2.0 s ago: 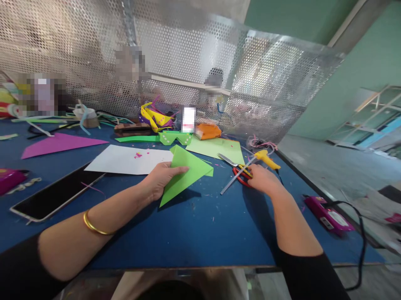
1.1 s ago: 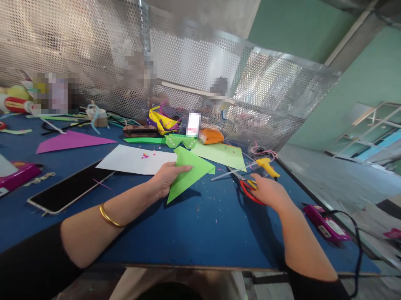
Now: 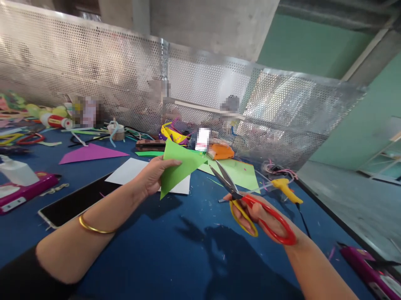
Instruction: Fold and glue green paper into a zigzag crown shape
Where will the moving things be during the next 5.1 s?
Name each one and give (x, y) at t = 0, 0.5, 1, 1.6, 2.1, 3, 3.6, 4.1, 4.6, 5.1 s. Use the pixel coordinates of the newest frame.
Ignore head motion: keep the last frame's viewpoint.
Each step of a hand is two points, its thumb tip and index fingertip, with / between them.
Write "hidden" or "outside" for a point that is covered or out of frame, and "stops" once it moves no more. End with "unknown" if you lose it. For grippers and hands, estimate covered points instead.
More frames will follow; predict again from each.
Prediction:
green paper triangle: (180, 164) (186, 173) (187, 176) (187, 178) (187, 178) (187, 178) (183, 183) (186, 189) (185, 190) (187, 195)
red and yellow scissors: (244, 203) (240, 207) (238, 208) (239, 210) (236, 208) (238, 208) (236, 210) (232, 212) stops
left hand: (185, 164)/(183, 159) (191, 175)/(192, 170) (192, 178)/(194, 173) (192, 179)/(193, 173) (191, 178)/(193, 173) (193, 179)/(192, 173) (193, 172)/(192, 171) (197, 179)/(196, 178) (197, 178)/(195, 178) (198, 181)/(197, 182)
right hand: (253, 207)/(228, 199) (241, 208)/(223, 202) (236, 210)/(222, 204) (233, 210)/(222, 207) (235, 211)/(220, 203) (231, 207)/(223, 209) (229, 211)/(221, 210) (231, 213)/(216, 209) (224, 210)/(217, 214) (227, 216)/(215, 214)

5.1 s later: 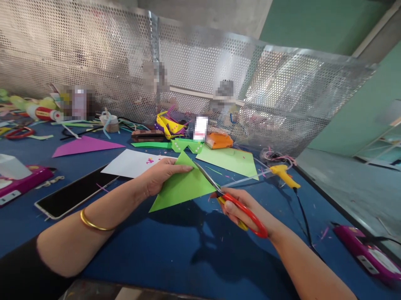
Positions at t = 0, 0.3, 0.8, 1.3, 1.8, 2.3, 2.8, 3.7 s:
red and yellow scissors: (227, 200) (228, 200) (227, 199) (228, 200) (231, 200) (228, 201) (240, 204) (237, 203)
left hand: (194, 169)/(194, 170) (196, 170)/(196, 171) (195, 164)/(194, 166) (196, 167)/(195, 167) (198, 169)/(197, 170) (197, 168)/(195, 169) (197, 169)/(196, 169) (202, 175)/(200, 174)
right hand: (223, 202)/(212, 200) (222, 199)/(214, 203) (220, 197)/(214, 201) (225, 199)/(214, 202) (226, 199)/(216, 204) (224, 201)/(213, 203) (243, 199)/(223, 210) (239, 202)/(224, 211)

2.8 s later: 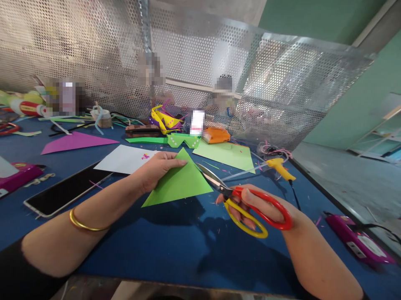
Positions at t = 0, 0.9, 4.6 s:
green paper triangle: (180, 180) (183, 185) (178, 167)
red and yellow scissors: (236, 197) (233, 197) (223, 195)
left hand: (193, 163)/(191, 164) (198, 169)/(196, 169) (173, 149)/(174, 150)
right hand: (239, 192)/(220, 203) (235, 195)/(221, 204) (215, 200)/(220, 191)

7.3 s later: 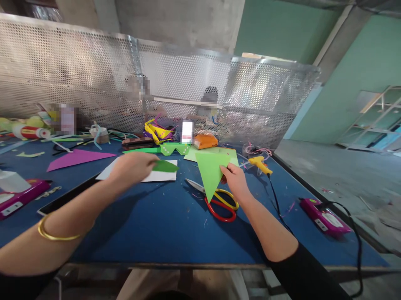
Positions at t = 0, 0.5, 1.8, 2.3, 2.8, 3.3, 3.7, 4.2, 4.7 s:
green paper triangle: (211, 170) (202, 181) (177, 213) stops
green paper offcut strip: (164, 167) (141, 164) stops
left hand: (154, 163)/(156, 166) (187, 175)/(189, 164) (164, 216)/(162, 228) (163, 215)/(158, 228) (165, 216)/(172, 219) (165, 222)/(172, 220) (178, 232)/(181, 223) (181, 241)/(181, 224) (180, 244)/(180, 223)
right hand: (220, 167)/(222, 174) (209, 179)/(209, 182) (187, 211)/(193, 219) (183, 206)/(191, 216) (189, 207)/(192, 217) (185, 207)/(191, 216) (186, 208)/(193, 213) (195, 205)/(198, 211) (187, 207)/(194, 210)

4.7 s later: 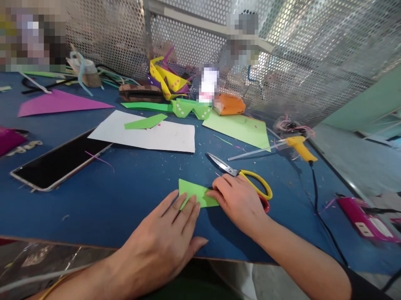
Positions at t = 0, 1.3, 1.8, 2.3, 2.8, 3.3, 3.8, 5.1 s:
green paper triangle: (195, 194) (192, 196) (205, 185) (245, 168) (237, 145) (237, 168) (240, 155) (248, 147)
left hand: (205, 236)/(201, 207) (202, 235)/(196, 212) (185, 234)/(198, 225) (276, 90)/(285, 93) (232, 128)/(226, 140) (238, 143)/(228, 155) (252, 154)/(250, 172) (250, 164)/(240, 181)
right hand: (209, 188)/(215, 191) (198, 194)/(199, 188) (204, 184)/(206, 177) (239, 137)/(240, 139) (238, 139)/(241, 140) (245, 138)/(246, 150) (257, 134)/(255, 147) (269, 128)/(267, 137)

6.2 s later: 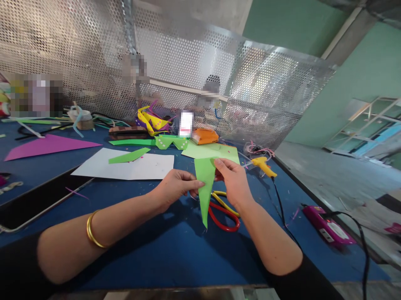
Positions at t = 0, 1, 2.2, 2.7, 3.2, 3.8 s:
green paper triangle: (205, 179) (200, 171) (180, 154) (168, 145) (157, 139) (168, 145)
red and yellow scissors: (217, 206) (217, 206) (217, 206) (209, 200) (205, 186) (209, 185)
left hand: (207, 184)/(198, 192) (196, 164)/(192, 169) (192, 164)/(189, 166) (179, 152)/(175, 153) (169, 145)/(167, 146) (178, 151)/(177, 153)
right hand: (213, 160)/(212, 167) (203, 172)/(205, 179) (206, 176)/(207, 177) (222, 207)/(212, 195) (201, 197)/(200, 185) (202, 193)/(202, 179)

